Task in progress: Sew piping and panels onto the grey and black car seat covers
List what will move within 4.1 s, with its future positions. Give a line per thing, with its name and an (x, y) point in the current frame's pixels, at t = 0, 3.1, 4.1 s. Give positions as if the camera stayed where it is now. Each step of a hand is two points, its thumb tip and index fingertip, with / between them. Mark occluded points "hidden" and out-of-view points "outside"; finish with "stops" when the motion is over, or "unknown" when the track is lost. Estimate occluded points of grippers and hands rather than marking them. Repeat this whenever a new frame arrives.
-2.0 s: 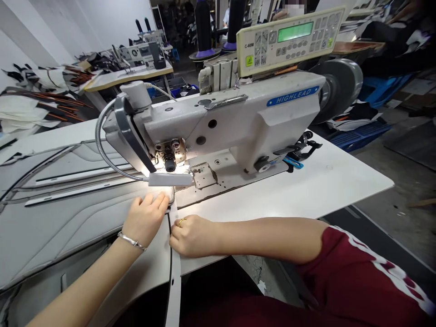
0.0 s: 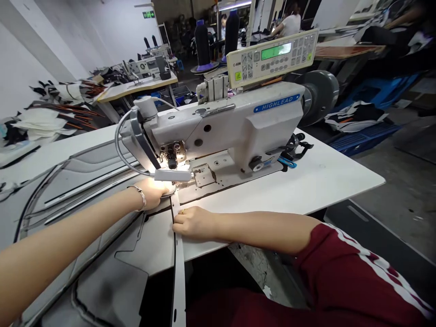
grey and black car seat cover: (75, 232) (92, 293) (88, 308)
light grey piping strip: (179, 263) (185, 284) hidden
left hand: (159, 196)/(168, 195) (168, 213)/(172, 204) (174, 283)/(159, 303)
right hand: (180, 225)/(182, 230) outside unknown

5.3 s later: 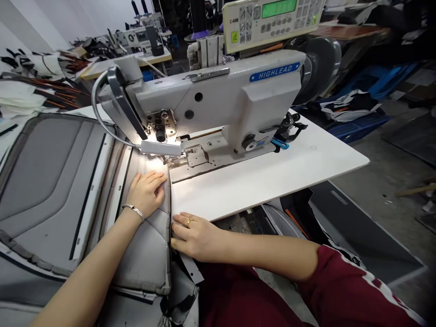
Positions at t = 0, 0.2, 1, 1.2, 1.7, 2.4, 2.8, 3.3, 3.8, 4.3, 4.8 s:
grey and black car seat cover: (85, 250) (88, 242) (99, 218) (93, 220) (100, 221) (107, 196) (105, 199) (107, 191) (106, 190) (108, 188) (109, 187)
light grey piping strip: (185, 262) (189, 260) (169, 198) (168, 199) (171, 195) hidden hidden hidden hidden hidden hidden
left hand: (160, 186)/(168, 179) (160, 182)/(168, 176) (162, 169)/(163, 174) (159, 179)/(163, 174) (163, 182)/(165, 179) (163, 188)/(166, 183) (165, 194)/(169, 182) (166, 176)/(166, 175) (163, 203)/(166, 189) (165, 194)/(168, 183) (167, 193)/(168, 182)
right hand: (174, 242)/(175, 240) (174, 238)/(178, 238) (169, 226)/(177, 229) (169, 227)/(176, 230) (173, 225)/(180, 229) (174, 211)/(179, 216) (176, 212)/(177, 213) (174, 197)/(171, 195) (178, 203)/(173, 203) (178, 195)/(174, 197) (180, 189)/(176, 192)

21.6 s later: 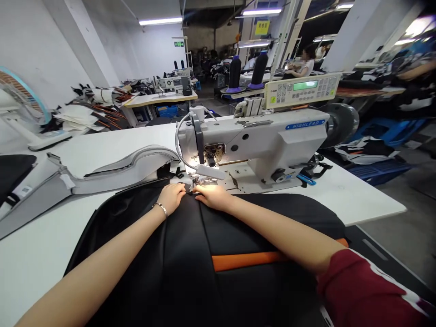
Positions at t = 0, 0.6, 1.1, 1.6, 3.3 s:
grey and black car seat cover: (198, 259) (200, 249) (202, 249) (201, 247) (228, 249)
right hand: (196, 201)/(192, 194) (195, 194)/(196, 196) (198, 195)/(191, 192) (195, 194)/(196, 200) outside

